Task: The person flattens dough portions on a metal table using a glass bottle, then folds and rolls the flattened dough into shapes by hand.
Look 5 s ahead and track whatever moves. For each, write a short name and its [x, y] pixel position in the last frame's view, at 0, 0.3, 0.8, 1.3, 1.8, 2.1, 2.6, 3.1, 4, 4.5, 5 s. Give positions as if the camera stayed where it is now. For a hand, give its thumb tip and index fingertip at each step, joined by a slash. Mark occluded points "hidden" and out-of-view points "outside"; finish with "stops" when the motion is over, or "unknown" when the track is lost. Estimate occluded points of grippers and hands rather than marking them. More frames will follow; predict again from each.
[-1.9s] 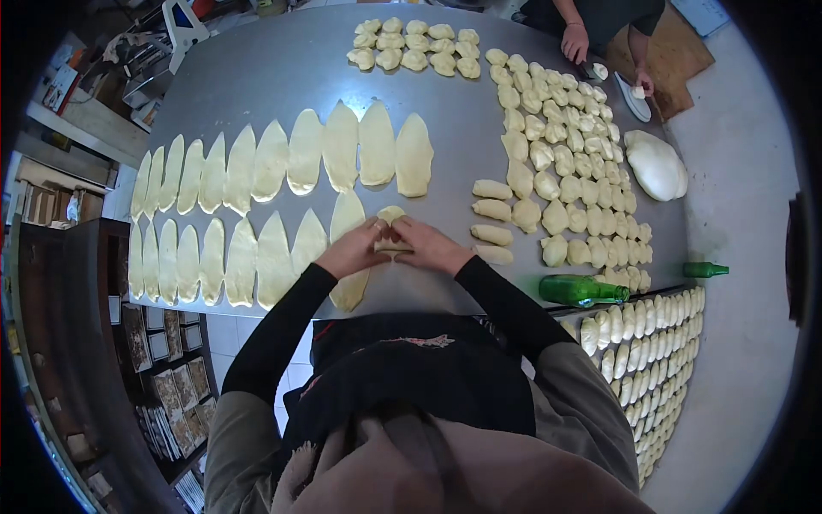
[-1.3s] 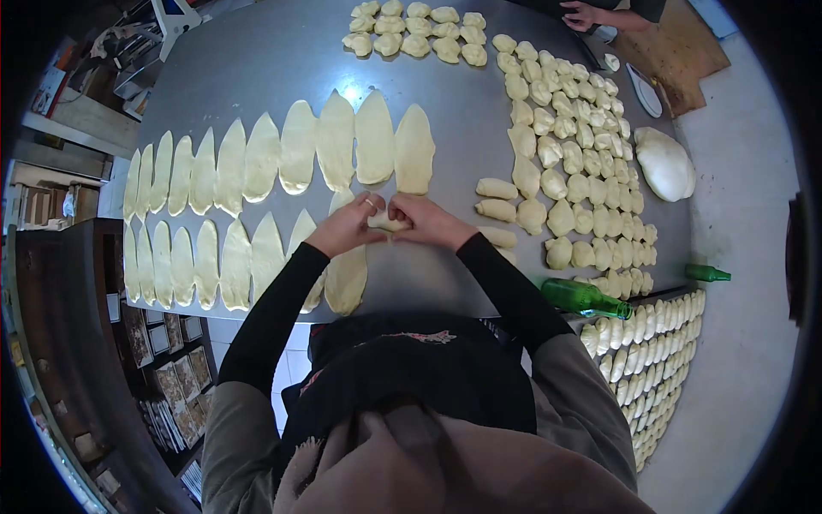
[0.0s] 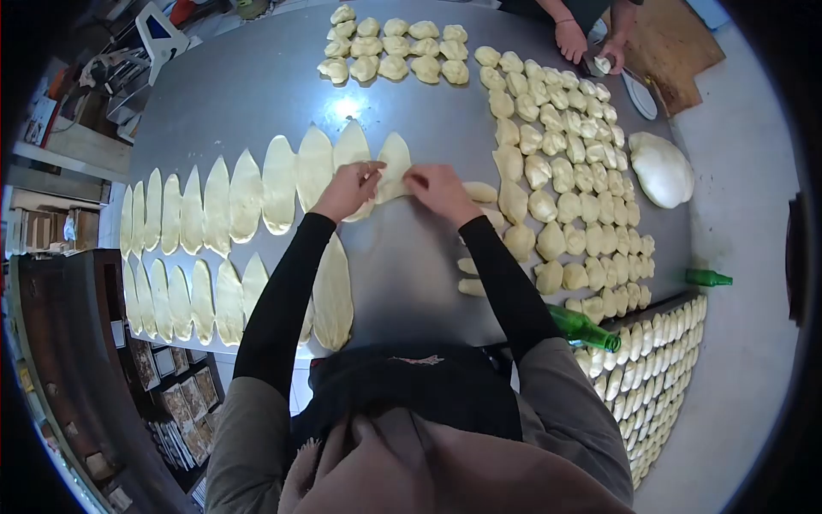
pale dough piece: [392, 168] [394, 163] [391, 165] [393, 147] [381, 131] [394, 229] [429, 322] stops
pale dough piece: [333, 290] [333, 290] [333, 290] [333, 290] [333, 290] [333, 290] [333, 290] [329, 271] [323, 249] [315, 241] [363, 275]
left hand: [383, 200]/[384, 199] [384, 189]/[381, 177] [384, 180]/[384, 161] [375, 139]/[374, 118] [360, 137]/[357, 118] [316, 247]/[317, 231] [321, 365]/[321, 366] [327, 309]/[323, 295] [317, 263]/[313, 247] [305, 245]/[297, 233] [348, 289]/[351, 276]
right hand: [395, 212]/[396, 206] [403, 179]/[401, 168] [404, 177]/[398, 163] [407, 132]/[408, 120] [387, 134]/[388, 120] [411, 242]/[400, 223] [368, 356]/[355, 344] [341, 299]/[342, 289] [334, 256]/[336, 245] [336, 235]/[330, 226] [390, 284]/[382, 275]

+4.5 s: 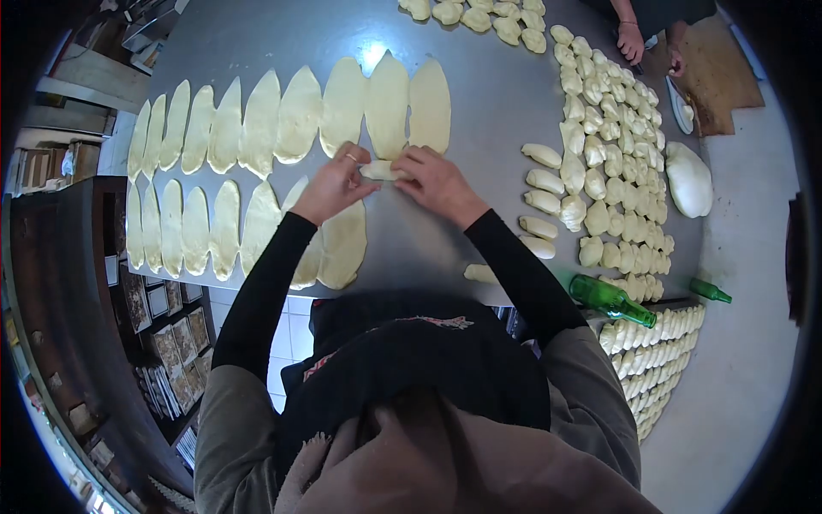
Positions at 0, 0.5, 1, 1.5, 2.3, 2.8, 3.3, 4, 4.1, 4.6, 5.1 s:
pale dough piece: [381, 171] [441, 213] [435, 242] [494, 240] [486, 248] stops
pale dough piece: [430, 107] [430, 107] [430, 107] [430, 107] [432, 95] [430, 89] [428, 76] [427, 75] [434, 95] [486, 225] [486, 225]
pale dough piece: [387, 105] [387, 105] [387, 105] [387, 105] [387, 105] [387, 105] [387, 105] [387, 105] [387, 105] [387, 105] [388, 87]
left hand: [368, 175]/[362, 160] [424, 227]/[429, 213] [415, 251]/[419, 238] [470, 245]/[479, 233] [419, 134]/[420, 134] [411, 91]/[411, 77] [410, 81]/[413, 64] [378, 89]/[378, 76] [361, 113]/[360, 99] [363, 167]/[367, 162] [378, 125]/[382, 116]
right hand: [408, 168]/[405, 157] [468, 228]/[460, 217] [461, 247]/[457, 229] [507, 250]/[502, 234] [439, 141]/[434, 132] [450, 91]/[453, 84] [444, 76]/[441, 67] [434, 79]/[427, 72] [450, 103]/[437, 91] [492, 194]/[489, 170] [395, 118]/[390, 111]

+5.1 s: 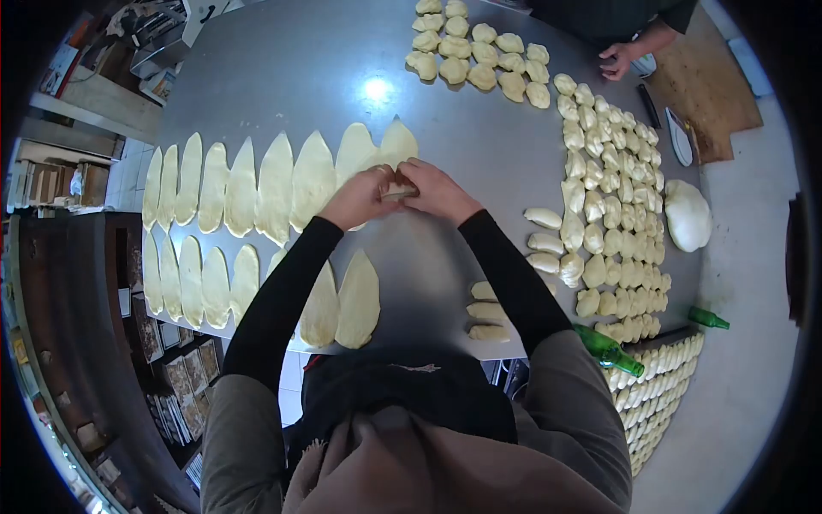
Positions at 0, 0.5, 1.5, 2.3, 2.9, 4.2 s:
pale dough piece: [398, 161] [396, 148] [395, 123] [491, 265] [506, 254] [506, 254]
pale dough piece: [358, 299] [358, 299] [358, 299] [358, 299] [359, 289] [362, 254]
left hand: [389, 198]/[392, 187] [375, 148]/[373, 135] [377, 103]/[370, 76] [327, 329]/[331, 322] [347, 322]/[349, 316] [338, 249]/[337, 229]
right hand: [405, 190]/[400, 182] [416, 144]/[417, 135] [407, 117]/[402, 105] [488, 279]/[485, 257] [364, 332]/[364, 323] [373, 258]/[375, 239]

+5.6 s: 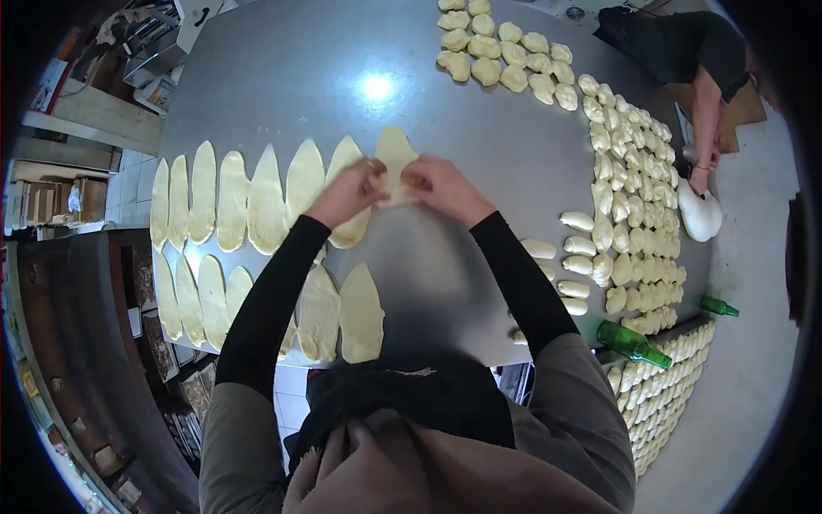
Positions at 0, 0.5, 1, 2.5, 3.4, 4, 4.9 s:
pale dough piece: [396, 167] [395, 164] [395, 147] [478, 342] stops
pale dough piece: [361, 314] [361, 314] [361, 314] [361, 314] [360, 293] [363, 284] [402, 285]
left hand: [384, 193]/[387, 177] [379, 172]/[381, 154] [376, 161]/[377, 142] [335, 355]/[338, 344] [355, 330]/[356, 309] [346, 288]/[343, 269] [324, 264]/[320, 238]
right hand: [411, 191]/[408, 180] [415, 165]/[418, 156] [406, 156]/[408, 144] [473, 344]/[461, 335] [366, 327]/[364, 313] [370, 285]/[371, 268] [419, 301]/[411, 284]

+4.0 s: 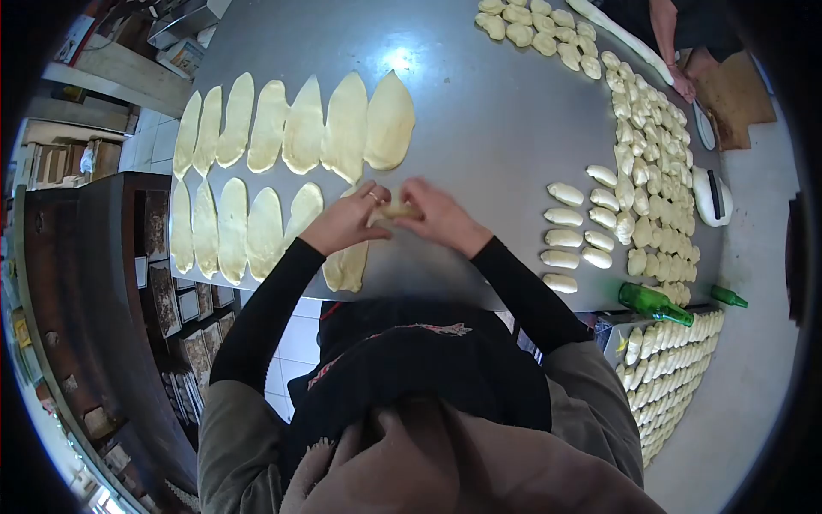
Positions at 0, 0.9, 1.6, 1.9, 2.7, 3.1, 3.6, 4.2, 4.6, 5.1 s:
pale dough piece: [397, 211] [440, 206] [490, 241] [508, 254] stops
pale dough piece: [389, 121] [389, 121] [389, 121] [390, 111] [391, 97] [390, 89] [381, 75] [517, 225] stops
pale dough piece: [345, 263] [345, 263] [345, 263] [345, 263] [345, 263] [345, 263] [345, 263] [345, 263] [345, 263] [350, 220]
left hand: [380, 212]/[379, 192] [364, 176]/[363, 150] [377, 164]/[376, 168] [376, 168]/[380, 154] [372, 99]/[371, 85] [363, 81]/[369, 63] [366, 56]/[367, 36] [321, 250]/[324, 235] [331, 285]/[332, 292] [329, 230]/[329, 211]
right hand: [405, 210]/[407, 193] [460, 218]/[452, 202] [394, 182]/[387, 172] [392, 157]/[384, 145] [412, 95]/[416, 87] [410, 75]/[415, 70] [392, 79]/[388, 65] [531, 227]/[528, 207] [346, 312]/[340, 306] [370, 215]/[373, 207]

